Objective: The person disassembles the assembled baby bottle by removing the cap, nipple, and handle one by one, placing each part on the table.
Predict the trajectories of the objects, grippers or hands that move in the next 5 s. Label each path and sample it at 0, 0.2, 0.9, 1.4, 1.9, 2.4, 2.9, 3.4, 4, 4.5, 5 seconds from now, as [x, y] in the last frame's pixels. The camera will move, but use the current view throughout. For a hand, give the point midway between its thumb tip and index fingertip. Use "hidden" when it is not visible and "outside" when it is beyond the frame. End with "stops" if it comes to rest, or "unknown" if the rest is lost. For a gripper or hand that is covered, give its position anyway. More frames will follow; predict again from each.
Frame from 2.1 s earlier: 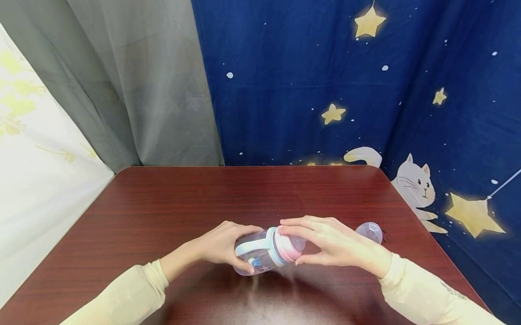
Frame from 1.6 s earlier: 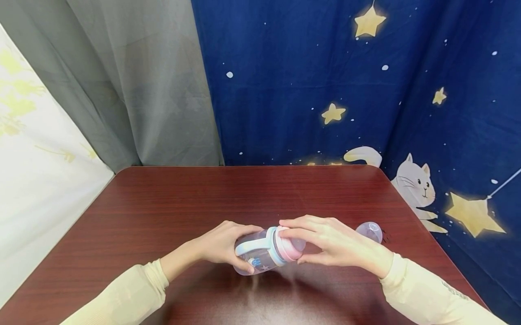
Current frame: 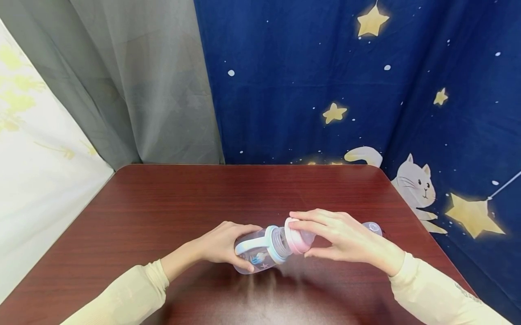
pink nipple collar with straw: [299, 236] [301, 232] [308, 219] [318, 206] [331, 192] [339, 194] [341, 208] [345, 220] [348, 231] [353, 235] [359, 243]
right hand: [293, 242] [295, 239] [303, 227] [313, 212] [326, 196] [333, 199] [336, 211] [340, 223] [342, 234] [347, 238] [353, 247]

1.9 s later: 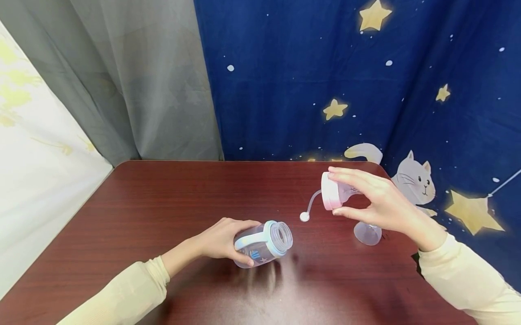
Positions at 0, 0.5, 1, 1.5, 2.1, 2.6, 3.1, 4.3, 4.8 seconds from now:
pink nipple collar with straw: [335, 191] [343, 193] [345, 206] [348, 218] [350, 229] [356, 233] [361, 242] [362, 253] [362, 254]
right hand: [329, 195] [336, 197] [338, 210] [342, 221] [344, 232] [349, 236] [354, 245] [354, 255] [353, 255]

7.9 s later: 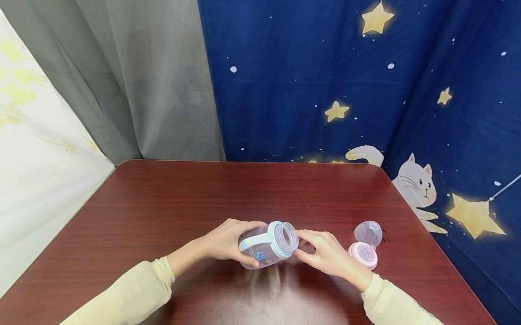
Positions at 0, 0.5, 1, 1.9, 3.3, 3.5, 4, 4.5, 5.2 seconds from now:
white and blue bottle handle ring: [271, 238] [271, 238] [271, 239] [272, 239] [289, 224] [292, 223] [297, 217] [301, 208] [309, 190]
right hand: [288, 245] [288, 245] [288, 245] [287, 245] [303, 235] [306, 233] [310, 228] [315, 220] [321, 206]

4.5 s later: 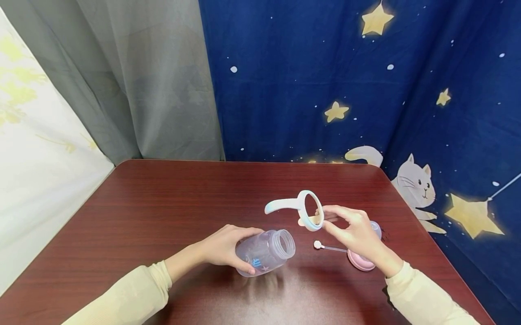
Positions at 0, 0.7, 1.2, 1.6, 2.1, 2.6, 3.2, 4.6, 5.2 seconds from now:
white and blue bottle handle ring: [301, 208] [309, 190] [313, 176] [315, 163] [314, 152] [313, 148] [309, 148] [301, 156] [297, 164]
right hand: [315, 220] [321, 206] [324, 193] [323, 181] [319, 172] [317, 167] [313, 167] [303, 172] [299, 178]

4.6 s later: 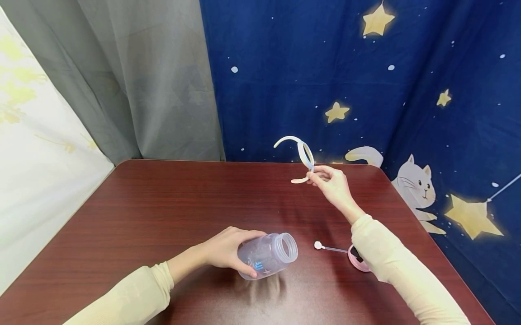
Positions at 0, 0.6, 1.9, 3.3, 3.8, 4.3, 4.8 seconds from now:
white and blue bottle handle ring: [302, 156] [297, 164] [295, 178] [293, 185] stops
right hand: [304, 173] [300, 178] [296, 190] [294, 197] stops

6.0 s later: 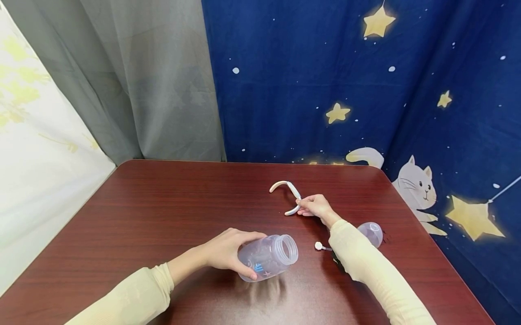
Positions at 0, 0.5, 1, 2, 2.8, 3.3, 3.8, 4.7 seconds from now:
clear baby bottle body: [267, 257] [267, 257] [267, 257] [268, 247] [270, 241] [272, 242] [274, 246] [274, 248]
left hand: [258, 259] [259, 260] [258, 259] [260, 250] [263, 244] [265, 245] [266, 250] [268, 251]
right hand: [293, 204] [294, 203] [294, 202] [302, 187] [309, 181] [310, 192] [308, 204] [309, 212]

